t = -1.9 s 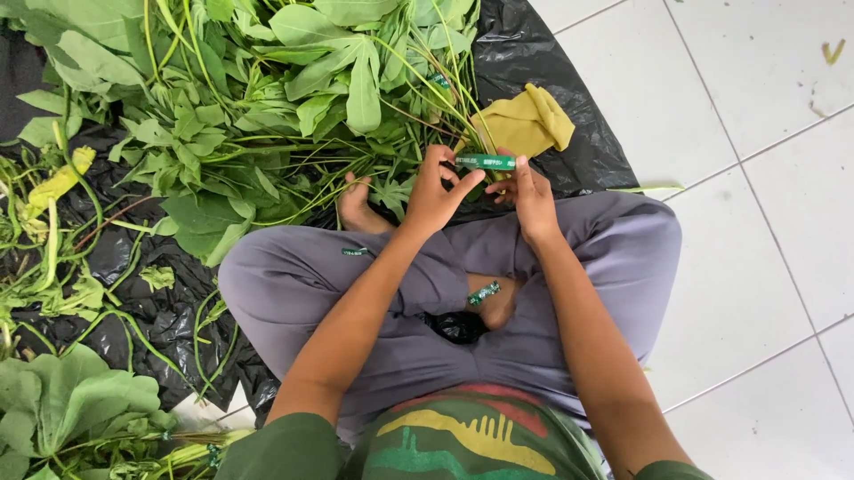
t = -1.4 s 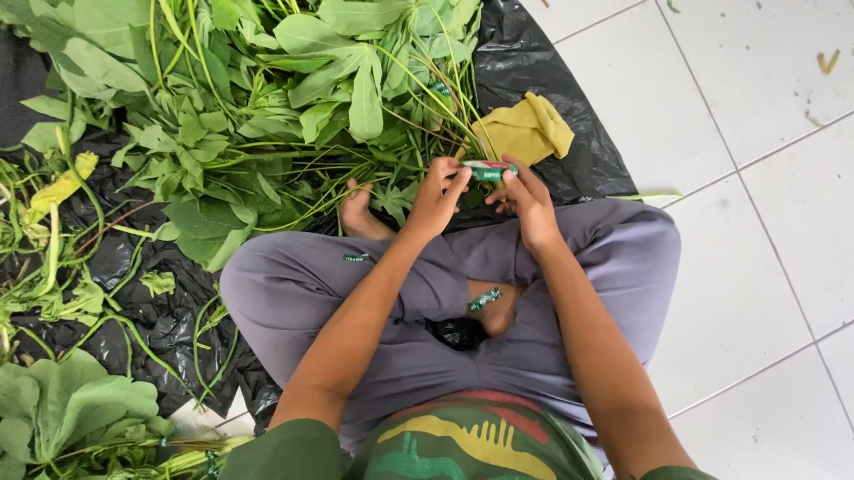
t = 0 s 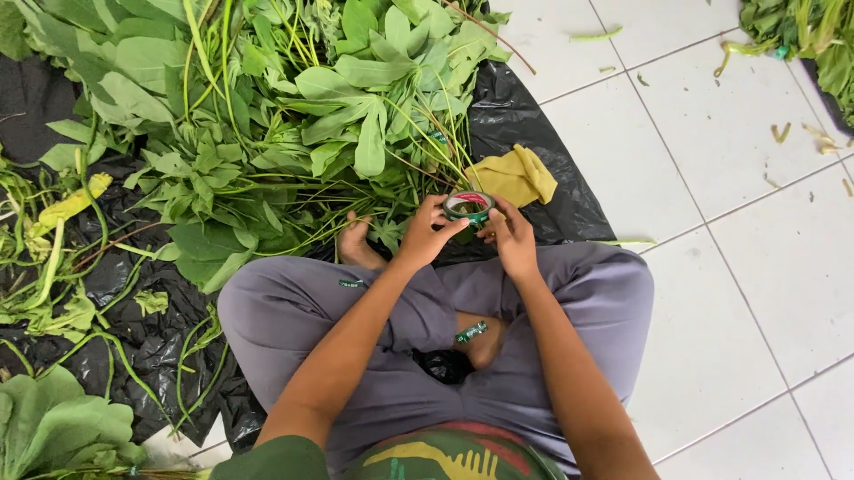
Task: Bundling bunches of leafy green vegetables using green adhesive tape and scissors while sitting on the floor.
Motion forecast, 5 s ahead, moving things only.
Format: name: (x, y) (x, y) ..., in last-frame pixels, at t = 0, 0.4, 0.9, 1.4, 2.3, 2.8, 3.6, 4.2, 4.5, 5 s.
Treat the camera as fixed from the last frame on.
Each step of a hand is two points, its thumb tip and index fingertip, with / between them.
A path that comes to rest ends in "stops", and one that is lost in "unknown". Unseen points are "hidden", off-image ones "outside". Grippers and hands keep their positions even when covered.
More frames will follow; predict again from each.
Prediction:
green adhesive tape roll: (467, 208) (483, 206) (470, 223) (457, 209) (460, 208) (465, 211) (460, 210) (478, 216) (470, 226) (466, 224)
left hand: (468, 218)/(448, 197) (463, 215)/(459, 211) (486, 244)/(475, 208) (474, 224)/(451, 198) (481, 227)/(453, 195) (481, 235)/(461, 190) (421, 191)/(484, 235) (454, 201)/(472, 229) (454, 201)/(463, 222) (450, 201)/(459, 217)
right hand: (495, 210)/(496, 197) (490, 211)/(502, 192) (496, 213)/(468, 220) (481, 206)/(483, 191) (483, 198)/(479, 181) (484, 204)/(483, 186) (478, 211)/(472, 176) (493, 206)/(496, 193) (493, 207)/(480, 198) (484, 205)/(479, 198)

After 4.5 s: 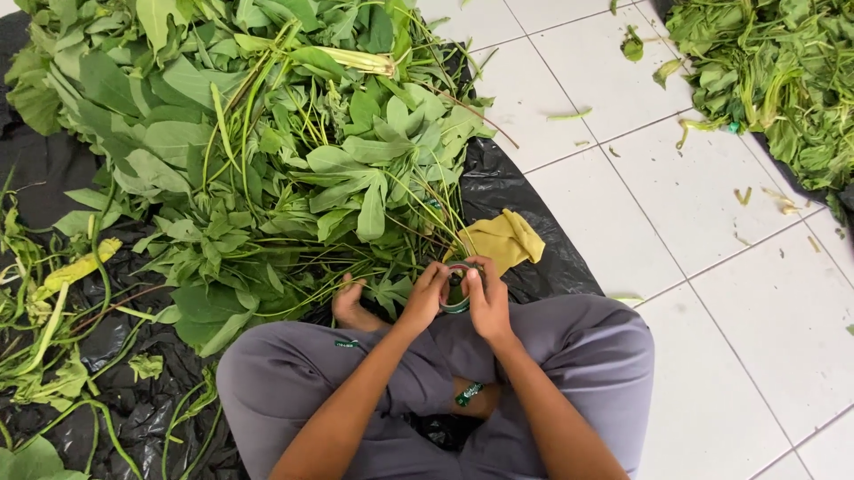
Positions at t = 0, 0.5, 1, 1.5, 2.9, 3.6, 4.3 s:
green adhesive tape roll: (458, 287) (454, 285) (456, 291) (454, 292) (440, 282) stops
left hand: (442, 265)/(451, 284) (438, 265)/(447, 279) (444, 266)/(451, 284) (444, 267)/(452, 279) (451, 285)/(444, 278) (453, 294)/(442, 305) (453, 294)/(437, 305)
right hand: (479, 268)/(466, 261) (471, 266)/(466, 261) (485, 258)/(470, 275) (484, 258)/(467, 272) (453, 271)/(449, 259) stops

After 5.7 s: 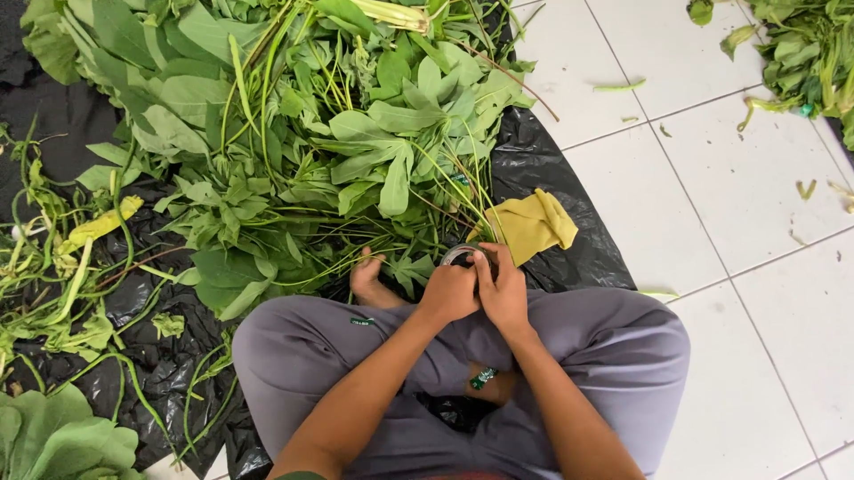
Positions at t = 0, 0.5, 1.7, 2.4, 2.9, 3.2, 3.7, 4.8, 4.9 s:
green adhesive tape roll: (464, 263) (468, 269) (473, 279) (471, 272) (466, 272) (472, 271) (475, 268) stops
left hand: (484, 281)/(465, 290) (478, 280)/(471, 276) (484, 286)/(462, 294) (482, 284)/(474, 285) (479, 280)/(464, 285) (480, 283)/(473, 281) (486, 280)/(472, 281) (487, 272)/(494, 252) (487, 278)/(491, 256)
right hand: (478, 253)/(478, 245) (499, 248)/(484, 252) (496, 259)/(491, 272) (497, 251)/(491, 244) (493, 259)/(487, 257) (497, 258)/(492, 261) (514, 265)/(508, 276) (497, 264)/(504, 257) (497, 265)/(504, 260)

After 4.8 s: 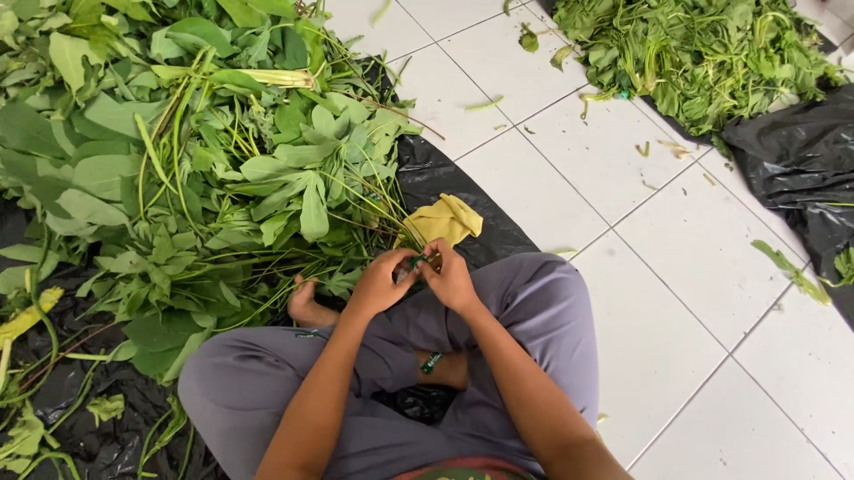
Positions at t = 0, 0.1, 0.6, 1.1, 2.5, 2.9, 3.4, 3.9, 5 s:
left hand: (415, 272)/(417, 254) (416, 276)/(415, 258) (407, 282)/(414, 272) (406, 279)/(407, 286) (410, 280)/(403, 283) (409, 280)/(404, 283) (408, 280)/(409, 275) (411, 268)/(414, 281) (399, 265)/(401, 266)

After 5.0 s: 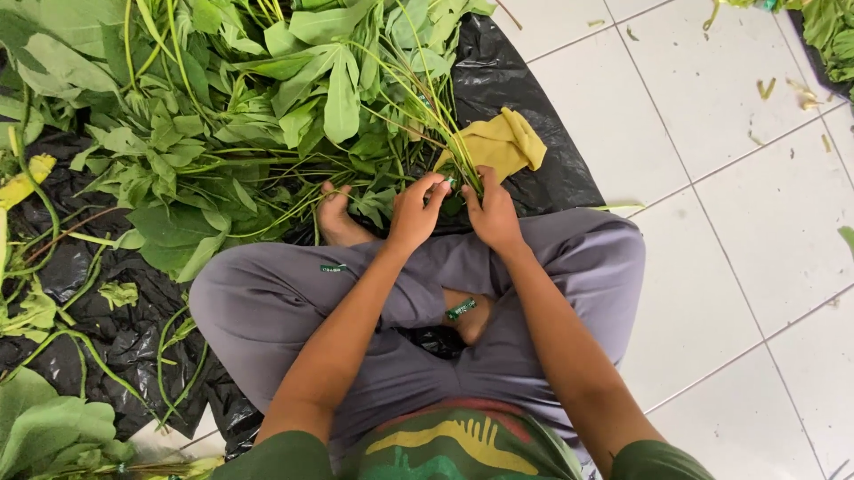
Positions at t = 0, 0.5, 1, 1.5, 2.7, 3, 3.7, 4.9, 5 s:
green adhesive tape roll: (442, 187) (440, 188) (439, 222) (448, 207) (454, 182) (453, 182) (449, 207) (453, 178) (451, 179)
bunch of long-stemmed green leaves: (384, 77) (376, 78) (379, 82) (376, 63) (395, 54) (394, 56) (406, 56) (396, 71) (394, 71)
small scissors: hidden (461, 171) (459, 166) (463, 161) (477, 159) (479, 160) hidden hidden hidden
left hand: (448, 182)/(448, 182) (458, 174)/(458, 177) (455, 170)/(455, 182) (454, 160)/(455, 177) (459, 162)/(439, 172) (458, 164)/(449, 169) (475, 195)/(448, 181) (455, 178)/(452, 175) (457, 175)/(454, 172)
right hand: (468, 186)/(477, 170) (459, 196)/(455, 180) (466, 188)/(457, 167) (466, 180)/(463, 171) (473, 171)/(474, 170) (471, 173)/(478, 172) (485, 160)/(487, 168) (483, 162)/(475, 195) (483, 164)/(476, 198)

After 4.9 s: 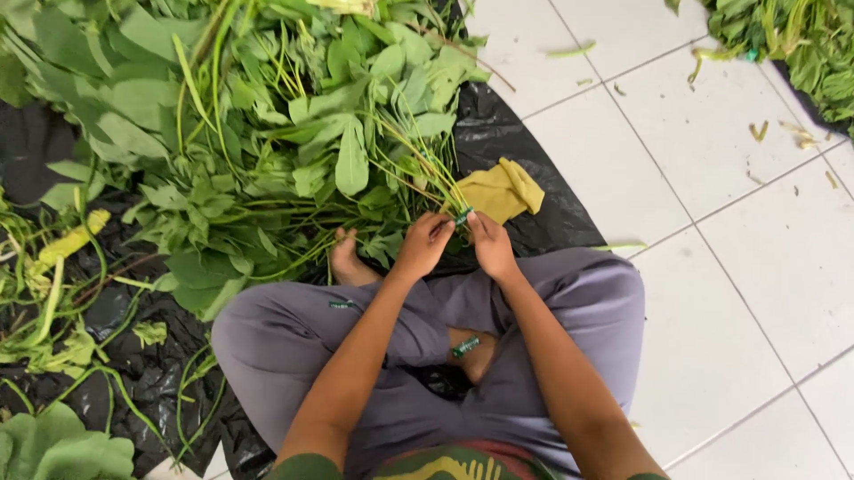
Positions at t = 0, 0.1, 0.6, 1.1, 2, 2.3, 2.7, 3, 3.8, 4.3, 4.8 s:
green adhesive tape roll: (450, 224) (448, 224) (462, 222) (477, 214) (463, 213) (463, 209) (468, 213) (480, 207) (455, 220) (461, 218) (461, 213)
bunch of long-stemmed green leaves: (390, 137) (388, 138) (394, 136) (395, 131) (391, 140) (389, 130) (397, 129) (399, 128) stops
left hand: (452, 224)/(451, 221) (453, 221)/(452, 218) (454, 222)/(444, 229) (461, 215)/(461, 229) (445, 218)/(447, 229) (446, 211)/(446, 224) (449, 213)/(448, 220) (445, 212)/(444, 227) (427, 214)/(432, 222) (431, 210)/(439, 216) (429, 210)/(436, 214)
right hand: (475, 207)/(472, 237) (475, 209)/(473, 240) (479, 220)/(470, 224) (467, 232)/(462, 227) (449, 239)/(456, 233) (483, 195)/(483, 205) (461, 200)/(482, 204) (465, 204)/(490, 196) (493, 199)/(487, 208) (460, 244)/(476, 232) (464, 241)/(475, 228)

